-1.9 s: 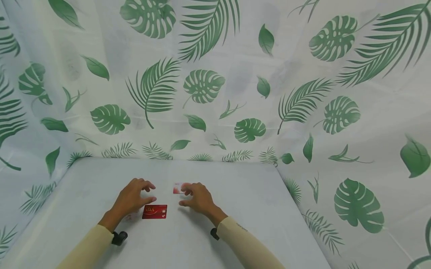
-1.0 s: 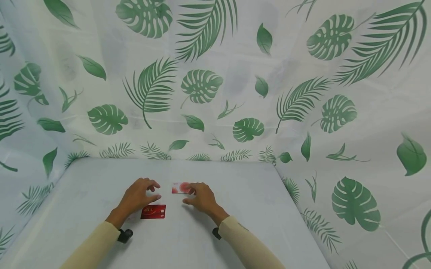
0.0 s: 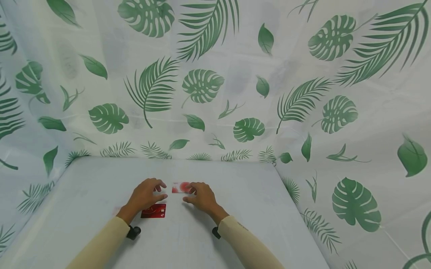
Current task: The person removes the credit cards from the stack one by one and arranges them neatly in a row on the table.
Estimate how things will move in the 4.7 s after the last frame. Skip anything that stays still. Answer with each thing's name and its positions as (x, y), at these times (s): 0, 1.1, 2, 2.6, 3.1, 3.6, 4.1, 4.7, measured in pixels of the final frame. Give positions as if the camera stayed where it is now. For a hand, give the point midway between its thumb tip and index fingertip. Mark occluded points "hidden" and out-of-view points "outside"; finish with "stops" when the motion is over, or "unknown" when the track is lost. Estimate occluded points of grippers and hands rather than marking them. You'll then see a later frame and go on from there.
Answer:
left hand: (174, 192) (181, 186) stops

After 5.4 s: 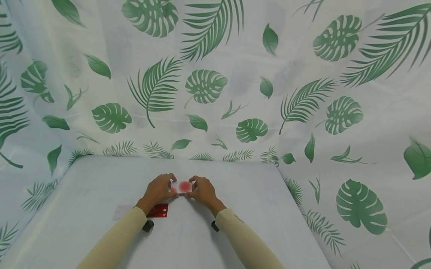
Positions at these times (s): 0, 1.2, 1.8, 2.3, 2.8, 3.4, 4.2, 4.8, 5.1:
white card with red circle: (182, 188) (180, 191) (179, 192) (179, 193) (179, 196) (179, 199) (179, 205) stops
left hand: (185, 187) (183, 191) (182, 192) (182, 193) (182, 196) (181, 199) (182, 205) stops
right hand: (195, 188) (194, 191) (194, 193) (193, 194) (193, 196) (193, 199) (194, 205) stops

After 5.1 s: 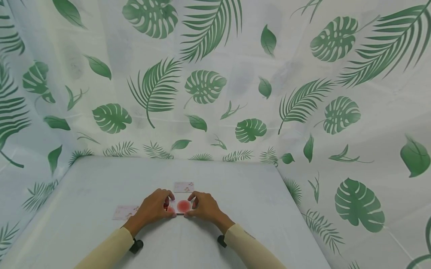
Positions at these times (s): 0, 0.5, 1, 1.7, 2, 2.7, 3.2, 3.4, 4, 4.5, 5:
left hand: (183, 207) (183, 207) (183, 208) (183, 208) (184, 207) (184, 201) (182, 196) (182, 194) (181, 192) (182, 188) (184, 187)
right hand: (194, 207) (195, 207) (195, 208) (197, 206) (198, 203) (198, 200) (199, 197) (197, 196) (196, 193) (198, 191) (198, 188)

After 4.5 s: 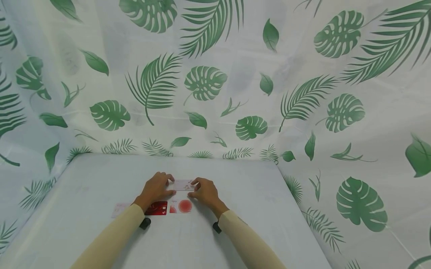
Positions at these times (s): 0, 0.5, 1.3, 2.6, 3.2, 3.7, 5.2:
left hand: (182, 186) (184, 185) (185, 185) (185, 185) (187, 184) (190, 185) (192, 188)

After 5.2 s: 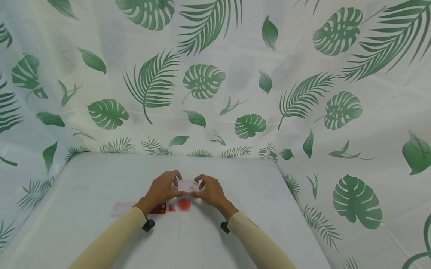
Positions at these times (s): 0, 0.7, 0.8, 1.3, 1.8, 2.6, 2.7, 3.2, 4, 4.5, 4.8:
pale pink patterned card: (189, 185) (190, 187) (190, 188) (191, 189) (193, 191) (195, 193) (196, 193) (198, 195) (199, 197) (201, 200) (202, 201)
left hand: (191, 186) (193, 189) (193, 189) (195, 190) (196, 192) (198, 194) (199, 194) (200, 195) (201, 197) stops
right hand: (200, 186) (203, 189) (203, 189) (204, 190) (205, 192) (208, 194) (208, 194) (210, 195) (211, 198) (213, 200) (214, 200)

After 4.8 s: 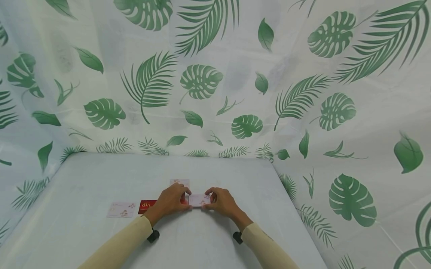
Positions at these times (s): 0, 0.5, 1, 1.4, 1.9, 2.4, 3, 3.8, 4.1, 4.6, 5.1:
left hand: (199, 200) (200, 202) (201, 202) (202, 203) (202, 203) (199, 201) (193, 196) (184, 189) (182, 186) stops
right hand: (211, 200) (213, 201) (214, 201) (215, 202) (215, 202) (215, 198) (209, 195) (203, 191) (201, 190) (196, 187) (194, 185)

